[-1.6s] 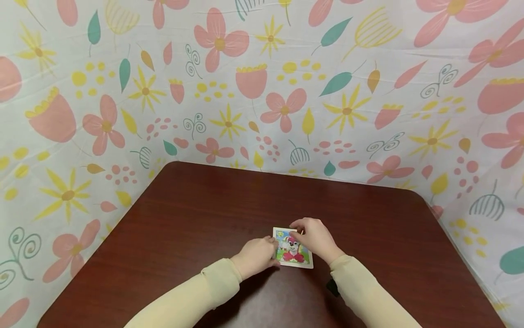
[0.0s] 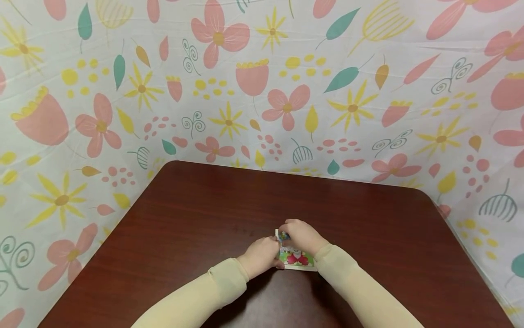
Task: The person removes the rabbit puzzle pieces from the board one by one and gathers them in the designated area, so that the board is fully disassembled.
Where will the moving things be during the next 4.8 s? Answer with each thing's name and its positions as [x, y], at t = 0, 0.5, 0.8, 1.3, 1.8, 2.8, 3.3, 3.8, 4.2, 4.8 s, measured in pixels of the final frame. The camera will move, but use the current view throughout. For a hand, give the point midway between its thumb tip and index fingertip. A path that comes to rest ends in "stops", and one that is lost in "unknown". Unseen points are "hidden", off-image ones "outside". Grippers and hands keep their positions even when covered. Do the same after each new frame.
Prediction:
green and blue corner puzzle piece: [283, 236] [282, 235] [283, 236] [285, 237] [288, 235] [323, 239] [323, 238] [323, 239] hidden hidden
right hand: [288, 241] [288, 241] [288, 239] [292, 233] [298, 229] [331, 234] [331, 233] [329, 232] [309, 230] [297, 239]

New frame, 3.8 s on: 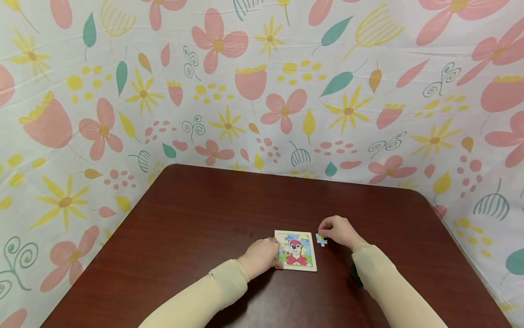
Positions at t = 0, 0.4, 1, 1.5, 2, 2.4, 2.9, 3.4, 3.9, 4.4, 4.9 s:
blue and pink edge puzzle piece: [293, 239] [293, 239] [291, 236] [292, 235] [293, 235] [293, 236] [293, 235] [297, 232] [327, 235] [337, 239] [337, 239]
right hand: [327, 232] [308, 231] [296, 239] [296, 241] [296, 240] [296, 239] [297, 239] [302, 234] [331, 236] [345, 242] [345, 242]

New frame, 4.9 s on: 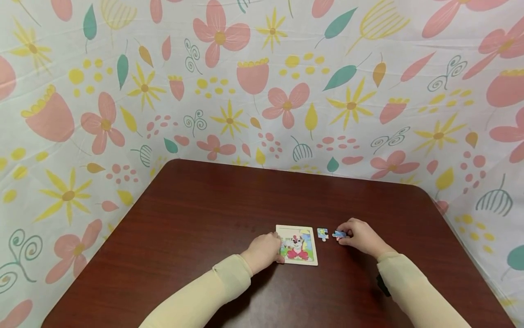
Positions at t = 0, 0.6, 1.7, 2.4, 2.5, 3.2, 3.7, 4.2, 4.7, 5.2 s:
right hand: [346, 238] [341, 232] [309, 237] stops

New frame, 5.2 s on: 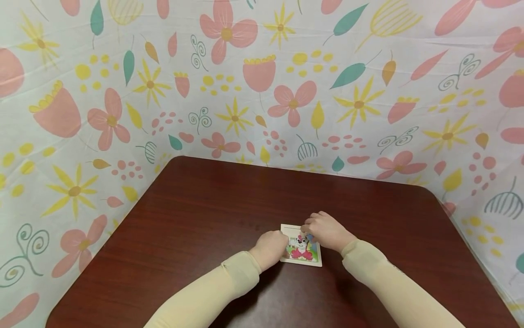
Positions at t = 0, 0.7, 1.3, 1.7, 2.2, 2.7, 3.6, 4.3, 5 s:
yellow and blue corner puzzle piece: [309, 236] [310, 236] [309, 232] [311, 232] [315, 230] [332, 230] [366, 240] stops
right hand: [316, 239] [316, 238] [316, 233] [318, 232] [325, 225] [340, 225] [374, 236] [370, 234] [323, 229]

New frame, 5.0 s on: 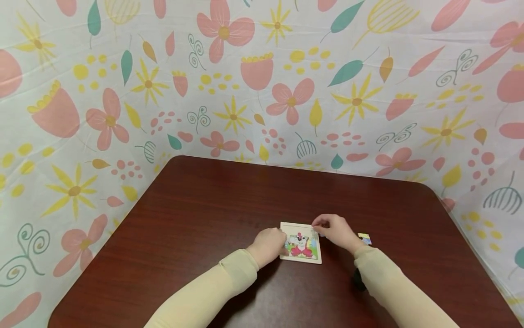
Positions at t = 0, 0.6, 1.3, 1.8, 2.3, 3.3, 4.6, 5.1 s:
white and green edge puzzle piece: [291, 240] [291, 240] [288, 240] [288, 240] [291, 238] [295, 237] [334, 248] [334, 249]
right hand: [322, 226] [298, 235] [294, 241] [294, 240] [298, 233] [304, 229] [340, 243] [339, 244]

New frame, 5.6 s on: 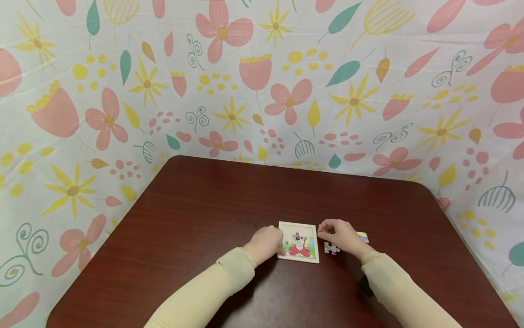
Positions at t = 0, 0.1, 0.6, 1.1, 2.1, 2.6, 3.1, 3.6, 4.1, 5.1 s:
rabbit face center puzzle piece: [298, 241] [298, 241] [298, 241] [299, 239] [299, 238] [299, 238] [302, 239] [311, 241] [329, 247] [347, 251]
right hand: [327, 234] [323, 233] [309, 235] [305, 239] [305, 237] [308, 233] [310, 232] [320, 233] [334, 238] [354, 242]

